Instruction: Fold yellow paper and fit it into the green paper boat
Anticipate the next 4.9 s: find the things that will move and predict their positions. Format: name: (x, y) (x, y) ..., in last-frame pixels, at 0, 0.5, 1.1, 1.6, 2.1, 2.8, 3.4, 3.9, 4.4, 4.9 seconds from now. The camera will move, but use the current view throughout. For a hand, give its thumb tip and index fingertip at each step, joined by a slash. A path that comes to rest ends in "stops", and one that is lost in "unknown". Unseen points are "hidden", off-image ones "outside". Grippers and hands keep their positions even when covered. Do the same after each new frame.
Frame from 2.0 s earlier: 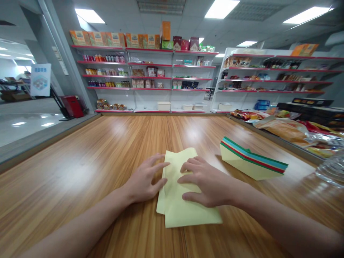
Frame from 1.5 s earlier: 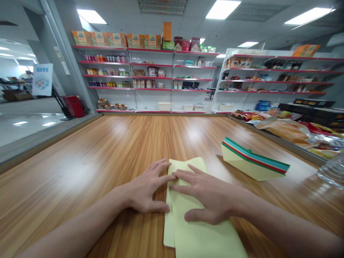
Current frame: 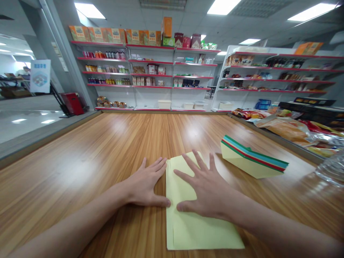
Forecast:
yellow paper sheet: (198, 201) (197, 205) (197, 206) (198, 210) stops
left hand: (171, 208)/(171, 162) (169, 209)/(173, 163) (166, 187)/(168, 161) (167, 191)/(168, 160) (165, 187)/(166, 159) (167, 188)/(166, 158) (165, 189)/(167, 159) (164, 187)/(159, 156) stops
right hand: (180, 213)/(175, 172) (177, 217)/(173, 174) (177, 220)/(172, 175) (177, 226)/(170, 179) unknown

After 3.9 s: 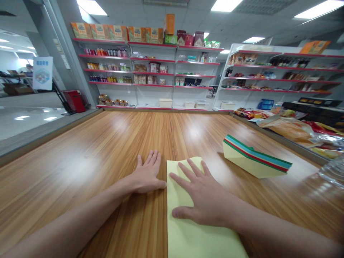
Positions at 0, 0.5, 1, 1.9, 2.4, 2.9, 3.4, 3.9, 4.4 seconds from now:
left hand: (166, 185)/(161, 154) (166, 186)/(161, 154) (166, 186)/(162, 155) (169, 185)/(172, 159) (166, 185)/(167, 155) (167, 186)/(166, 156) (167, 186)/(166, 156) (165, 191)/(164, 155) (165, 193)/(164, 156)

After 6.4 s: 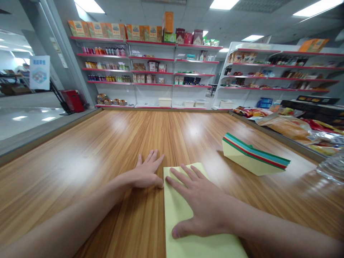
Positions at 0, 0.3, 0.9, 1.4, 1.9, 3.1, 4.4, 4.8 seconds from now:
left hand: (162, 188)/(164, 155) (162, 187)/(163, 155) (162, 188)/(164, 155) (162, 188)/(164, 155) (162, 188)/(164, 155) (166, 182)/(164, 156) (166, 181)/(167, 166) (169, 211)/(175, 161)

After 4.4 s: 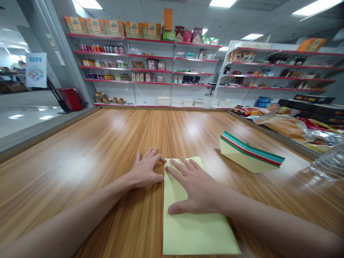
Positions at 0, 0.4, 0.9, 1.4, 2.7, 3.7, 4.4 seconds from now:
yellow paper sheet: (194, 205) (194, 205) (194, 206) (195, 205) (194, 205) (194, 205) (173, 186)
left hand: (163, 179)/(165, 164) (166, 206)/(172, 159) (175, 240)/(176, 174) (176, 256)/(176, 176) (181, 237)/(174, 185) (183, 236)/(174, 194) (157, 211)/(159, 173)

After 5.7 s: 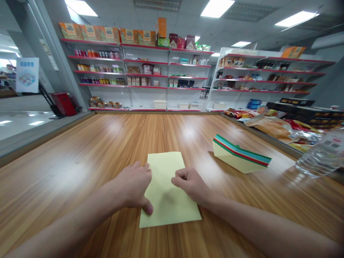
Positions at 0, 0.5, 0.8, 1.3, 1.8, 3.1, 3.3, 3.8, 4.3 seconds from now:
yellow paper sheet: (168, 189) (168, 188) (168, 189) (166, 178) (169, 148) (174, 146) (176, 148) (178, 147) (179, 148)
left hand: (151, 218)/(150, 178) (152, 216)/(150, 180) (152, 217)/(150, 182) (151, 204)/(148, 177) (155, 155)/(155, 163) (160, 160)/(163, 173) (161, 162)/(163, 176) (160, 162)/(162, 168) (156, 157)/(159, 162)
right hand: (173, 182)/(185, 188) (190, 215)/(205, 205) (195, 219)/(205, 215) (185, 193)/(197, 200) (181, 172)/(190, 183) (180, 175)/(189, 191) (182, 168)/(183, 180) (180, 171)/(184, 183) (182, 162)/(182, 169)

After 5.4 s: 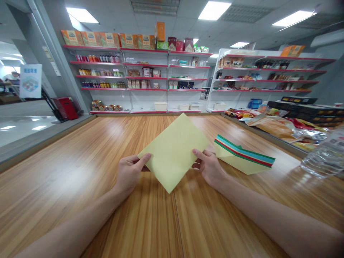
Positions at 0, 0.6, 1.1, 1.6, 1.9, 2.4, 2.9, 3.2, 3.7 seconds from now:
yellow paper sheet: (176, 152) (173, 175) (170, 175) (169, 154) (169, 160) (172, 165) (172, 165) (171, 165) (177, 162)
left hand: (150, 155)/(152, 159) (150, 158)/(152, 160) (149, 155)/(151, 154) (173, 180)/(175, 166) (156, 160)/(156, 158) (157, 160)/(157, 162) (156, 160)/(157, 163) (155, 160)/(157, 162) (162, 172)/(165, 167)
right hand: (195, 150)/(192, 149) (195, 150)/(191, 152) (192, 153)/(188, 153) (177, 190)/(164, 177) (196, 146)/(202, 134) (195, 149)/(192, 149) stops

